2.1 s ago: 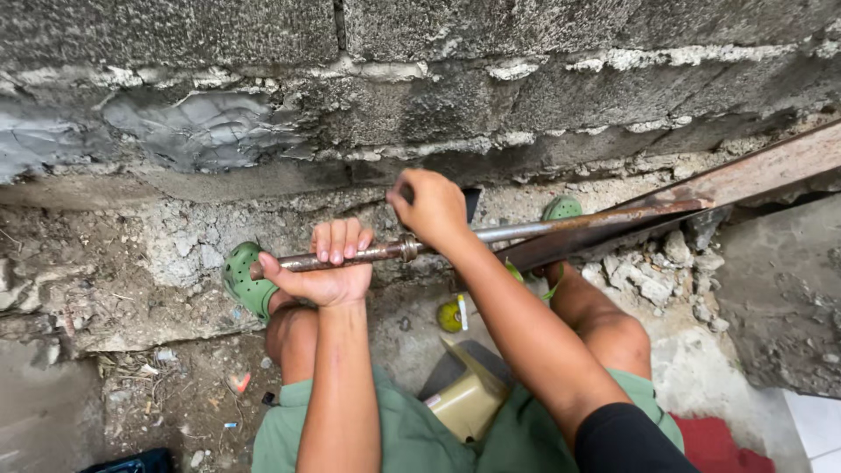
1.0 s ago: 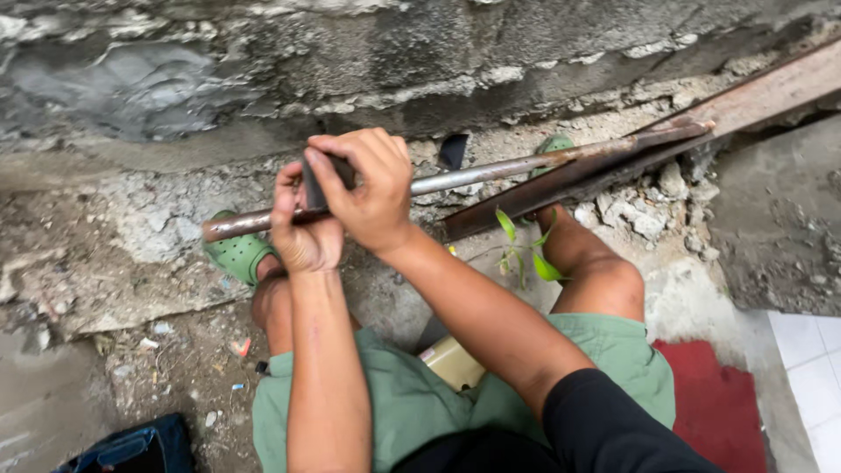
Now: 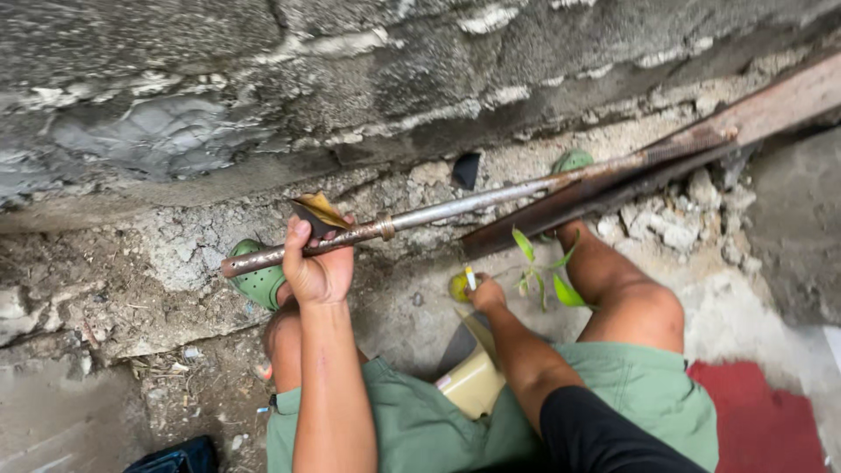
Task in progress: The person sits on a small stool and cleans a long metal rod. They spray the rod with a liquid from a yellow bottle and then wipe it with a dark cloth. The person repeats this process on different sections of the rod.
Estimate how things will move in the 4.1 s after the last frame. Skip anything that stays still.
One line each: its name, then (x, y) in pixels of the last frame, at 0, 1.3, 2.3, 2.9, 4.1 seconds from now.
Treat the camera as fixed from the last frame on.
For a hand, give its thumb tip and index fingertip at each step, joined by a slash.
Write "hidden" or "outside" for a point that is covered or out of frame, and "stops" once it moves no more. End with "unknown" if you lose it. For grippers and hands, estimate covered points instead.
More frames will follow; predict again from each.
long rusty metal rod: (478, 200) (516, 186) (439, 151) (423, 140) (431, 135)
folded black and yellow sandpaper: (321, 214) (368, 191) (278, 156) (253, 143) (260, 141)
yellow spray bottle: (463, 285) (680, 136) (331, 245) (291, 227) (310, 236)
left hand: (302, 224)/(301, 238) (350, 202)/(350, 217) (258, 168)/(257, 182) (233, 157)/(230, 169) (237, 154)/(235, 168)
right hand: (455, 285)/(474, 267) (716, 111)/(723, 110) (362, 231)/(374, 199) (337, 223)/(358, 171) (346, 211)/(361, 207)

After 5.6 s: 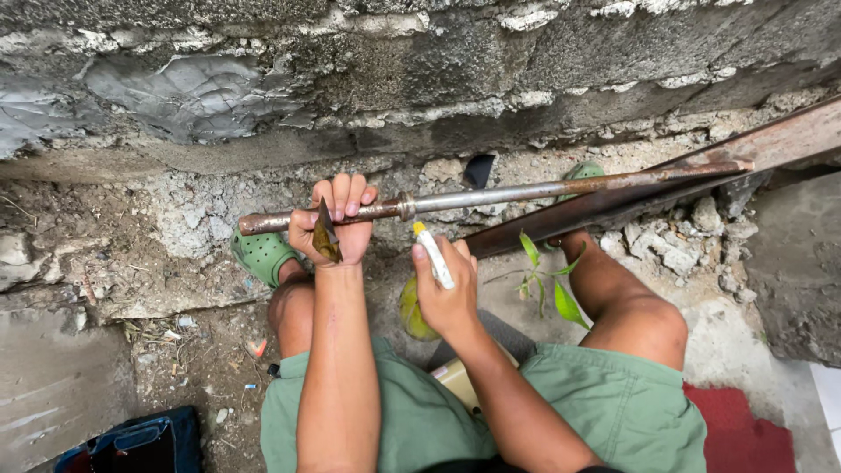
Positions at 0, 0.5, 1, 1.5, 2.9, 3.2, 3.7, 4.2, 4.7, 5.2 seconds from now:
folded black and yellow sandpaper: (326, 233) (322, 239) (326, 244) (333, 247) (336, 226) (335, 222) (330, 209) (310, 194) (318, 201) (324, 202)
yellow spray bottle: (422, 293) (422, 289) (432, 287) (446, 293) (443, 294) (460, 293) (514, 287) (519, 276) (578, 262) (604, 243)
left hand: (312, 218)/(324, 219) (310, 221)/(325, 222) (317, 227)/(331, 226) (323, 229)/(337, 230) (314, 211)/(342, 221) (312, 208)/(341, 218) (305, 199)/(337, 207) (291, 180)/(320, 191) (294, 191)/(326, 199) (306, 185)/(331, 199)
right hand: (414, 249)/(421, 254) (419, 246)/(424, 241) (423, 238)/(432, 236) (431, 232)/(441, 243) (432, 246)/(441, 251) (454, 250)/(461, 252) (524, 241)/(521, 248) (535, 227)/(526, 236) (553, 189)/(556, 199) (566, 195)/(568, 194)

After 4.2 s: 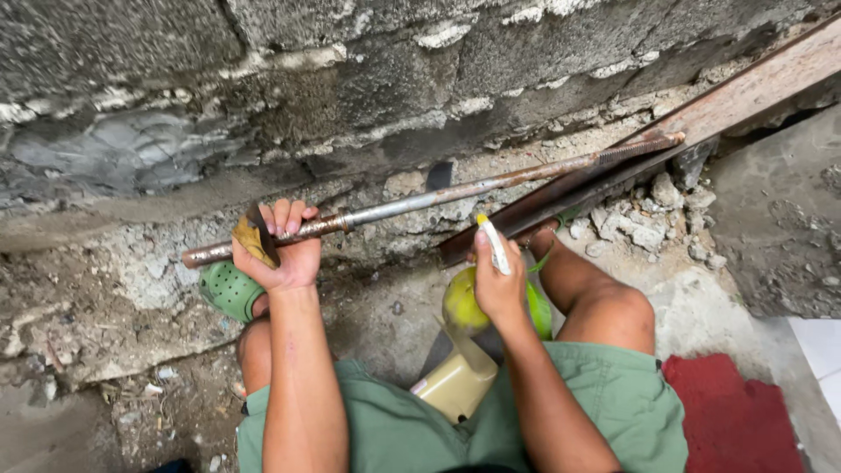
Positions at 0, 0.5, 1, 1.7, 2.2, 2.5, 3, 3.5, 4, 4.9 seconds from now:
long rusty metal rod: (435, 198) (427, 204) (425, 205) (422, 201) (420, 203) (418, 204) (412, 205) (398, 204) (378, 198) (349, 182)
folded black and yellow sandpaper: (256, 235) (266, 241) (273, 240) (267, 235) (265, 238) (267, 238) (265, 238) (256, 235) (236, 226) (208, 184)
yellow spray bottle: (472, 284) (526, 262) (547, 241) (573, 225) (557, 226) (549, 226) (522, 226) (501, 228) (469, 220) (388, 231)
left hand: (235, 225)/(266, 231) (240, 234)/(273, 238) (253, 227)/(279, 237) (242, 227)/(274, 233) (243, 226)/(274, 235) (243, 227)/(274, 235) (246, 224)/(272, 235) (243, 223)/(259, 230) (224, 217)/(237, 221) (199, 194)/(204, 193)
right hand: (478, 236)/(474, 245) (490, 197)/(499, 205) (505, 201)/(509, 199) (540, 186)/(535, 202) (524, 193)/(501, 161) (511, 194)/(495, 147) (473, 194)/(461, 143) (443, 195)/(432, 142) (408, 190)/(396, 135) (324, 193)/(313, 144)

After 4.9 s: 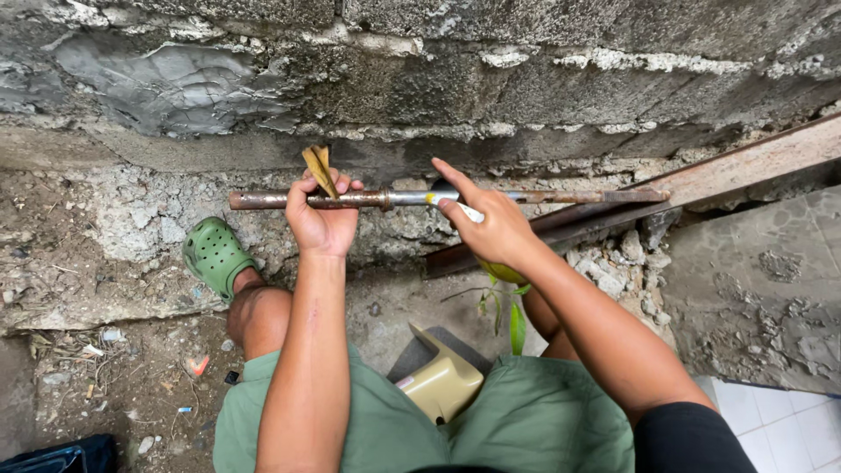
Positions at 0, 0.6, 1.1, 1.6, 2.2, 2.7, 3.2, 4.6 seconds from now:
long rusty metal rod: (447, 197) (440, 186) (431, 178) (429, 173) stops
folded black and yellow sandpaper: (319, 171) (307, 133) (297, 127) (286, 119) (277, 112) stops
yellow spray bottle: (490, 250) (432, 258) (415, 258) (400, 259) (397, 256) (480, 258) (483, 254) (365, 252)
left hand: (310, 178)/(312, 177) (298, 155)/(296, 160) (287, 146)/(287, 152) (280, 141)/(277, 147) (271, 137)/(270, 145) (268, 135)/(267, 144) (267, 135)/(270, 149) (268, 137)/(270, 152)
right hand: (442, 205)/(437, 159) (399, 203)/(399, 154) (381, 194)/(387, 141) (374, 200)/(386, 147) (393, 201)/(416, 155) (516, 207)/(540, 177) (515, 205)/(535, 178) (363, 204)/(393, 159)

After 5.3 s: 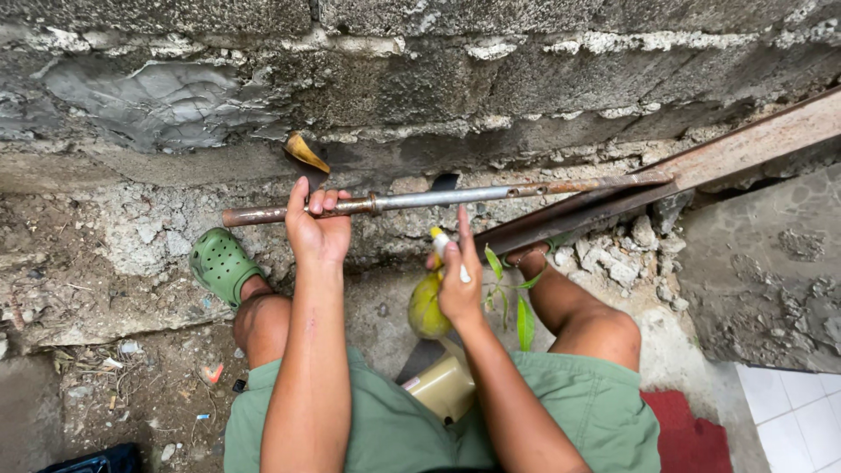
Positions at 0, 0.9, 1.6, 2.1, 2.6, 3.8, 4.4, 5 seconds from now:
long rusty metal rod: (449, 197) (453, 197) (448, 198) (453, 197) (455, 199) (462, 204) stops
folded black and yellow sandpaper: (306, 158) (309, 162) (308, 159) (313, 161) (317, 163) (331, 170) stops
yellow spray bottle: (430, 293) (459, 292) (438, 289) (527, 274) (562, 269) (593, 258) (471, 286) (422, 300)
left hand: (300, 180)/(304, 195) (301, 181)/(307, 198) (301, 181)/(306, 202) (303, 181)/(309, 201) (308, 184)/(314, 203) (321, 190)/(327, 206) stops
right hand: (451, 243)/(466, 206) (476, 244)/(497, 208) (454, 246)/(473, 213) (573, 227)/(591, 206) (618, 220)/(638, 209) (664, 213)/(677, 207) (491, 234)/(505, 206) (429, 255)/(448, 218)

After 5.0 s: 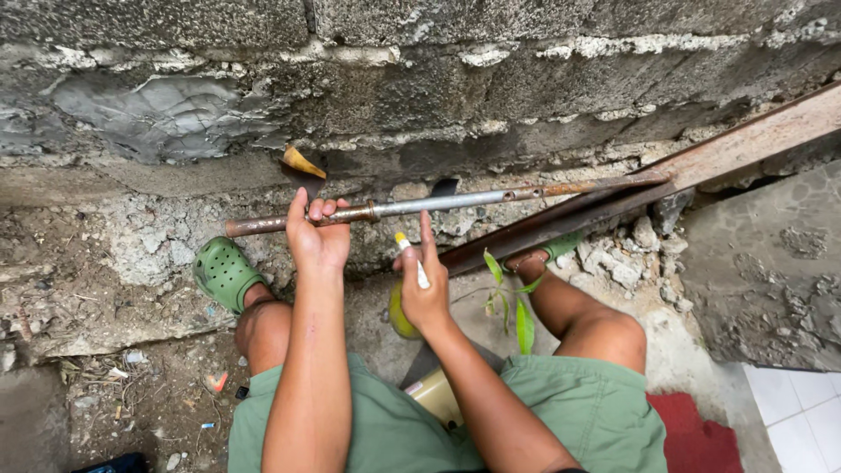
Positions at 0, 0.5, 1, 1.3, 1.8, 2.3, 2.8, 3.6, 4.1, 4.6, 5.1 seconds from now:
yellow spray bottle: (403, 297) (400, 295) (394, 303) (397, 302) (392, 295) (385, 281) (387, 284) (386, 283) (389, 283) (422, 314) (402, 286)
right hand: (409, 249)/(429, 211) (409, 258)/(430, 221) (400, 259)/(420, 218) (401, 258)/(421, 218) (390, 250)/(420, 210) (385, 234)/(412, 193) (384, 230)/(408, 192) (387, 236)/(413, 197) (391, 249)/(416, 211) (417, 284)/(425, 282) (404, 290)/(416, 285)

